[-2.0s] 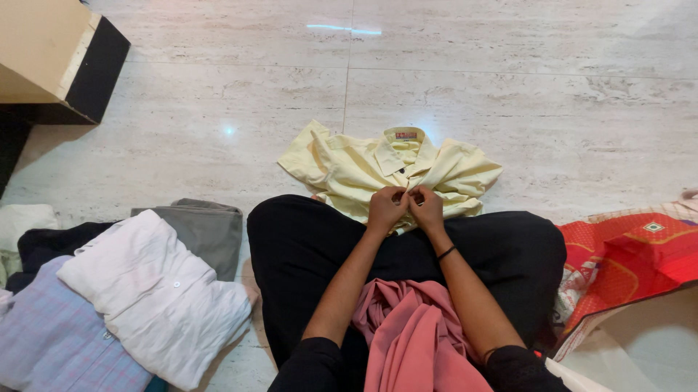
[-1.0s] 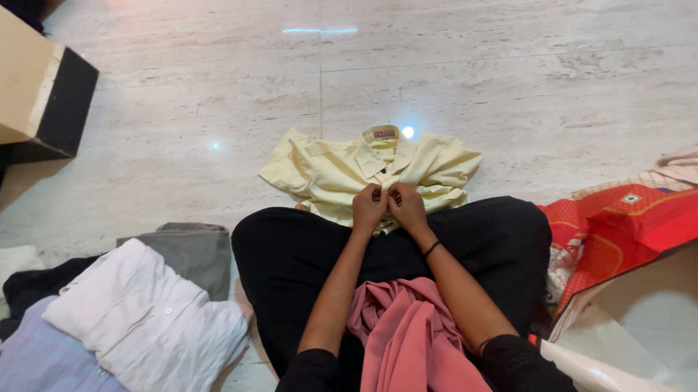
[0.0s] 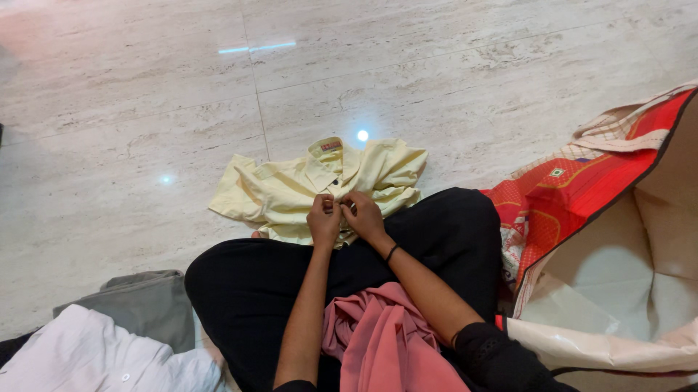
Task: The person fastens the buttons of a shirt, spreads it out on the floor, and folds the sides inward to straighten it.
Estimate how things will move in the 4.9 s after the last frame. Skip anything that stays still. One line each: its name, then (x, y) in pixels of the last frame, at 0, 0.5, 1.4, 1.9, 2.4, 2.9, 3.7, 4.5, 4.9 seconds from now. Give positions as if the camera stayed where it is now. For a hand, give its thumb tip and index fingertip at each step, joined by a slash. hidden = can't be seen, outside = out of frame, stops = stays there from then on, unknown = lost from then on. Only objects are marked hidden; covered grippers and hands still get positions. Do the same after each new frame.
left hand: (337, 202)/(331, 199) (338, 205)/(334, 200) (347, 222)/(347, 219) (335, 191)/(340, 179) (335, 195)/(336, 185) (333, 193)/(333, 186) (334, 193)/(330, 191) (336, 195)/(325, 202) (334, 195)/(328, 203)
right hand: (342, 206)/(345, 202) (345, 204)/(346, 204) (353, 189)/(353, 187) (350, 193)/(359, 197) (341, 183)/(345, 178) (340, 192)/(342, 186) (352, 184)/(357, 178) (343, 198)/(348, 192) (342, 200)/(346, 198)

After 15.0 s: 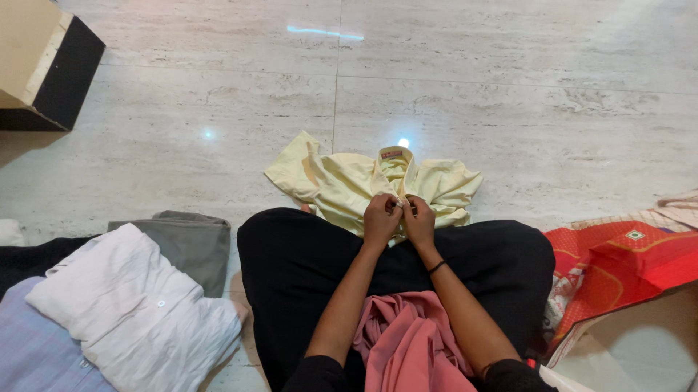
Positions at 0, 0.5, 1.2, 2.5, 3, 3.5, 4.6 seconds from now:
left hand: (401, 205)/(395, 201) (395, 203)/(393, 195) (394, 199)/(389, 199) (393, 199)/(389, 196) (394, 206)/(388, 205) (394, 206)/(389, 200) (387, 203)/(382, 207)
right hand: (404, 200)/(405, 200) (405, 202)/(405, 202) (405, 202)/(405, 203) (402, 202)/(401, 206) (400, 205)/(402, 204) (401, 205)/(402, 210) (396, 211)/(401, 215)

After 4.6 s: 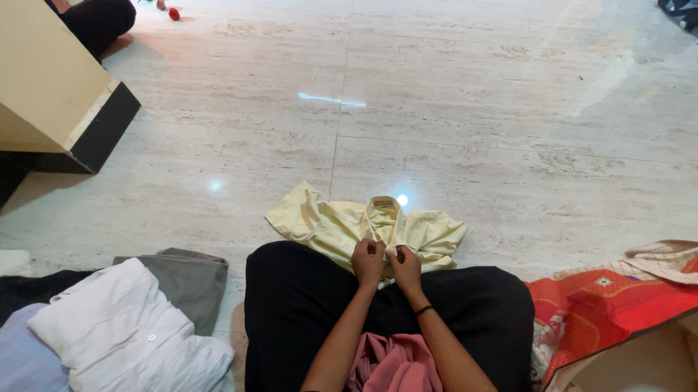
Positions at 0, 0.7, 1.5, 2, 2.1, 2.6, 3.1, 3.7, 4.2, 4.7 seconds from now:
left hand: (380, 242)/(375, 246) (385, 248)/(379, 248) (385, 246)/(379, 250) (384, 246)/(379, 244) (383, 246)/(379, 244) (381, 253)/(379, 248) (376, 249)/(378, 246) (489, 311)/(519, 289) unknown
right hand: (388, 252)/(393, 255) (391, 252)/(393, 253) (391, 246)/(390, 251) (389, 250)/(386, 252) (388, 252)/(385, 252) (387, 255)/(386, 255) (379, 257)/(383, 252) (375, 259)/(377, 259) stops

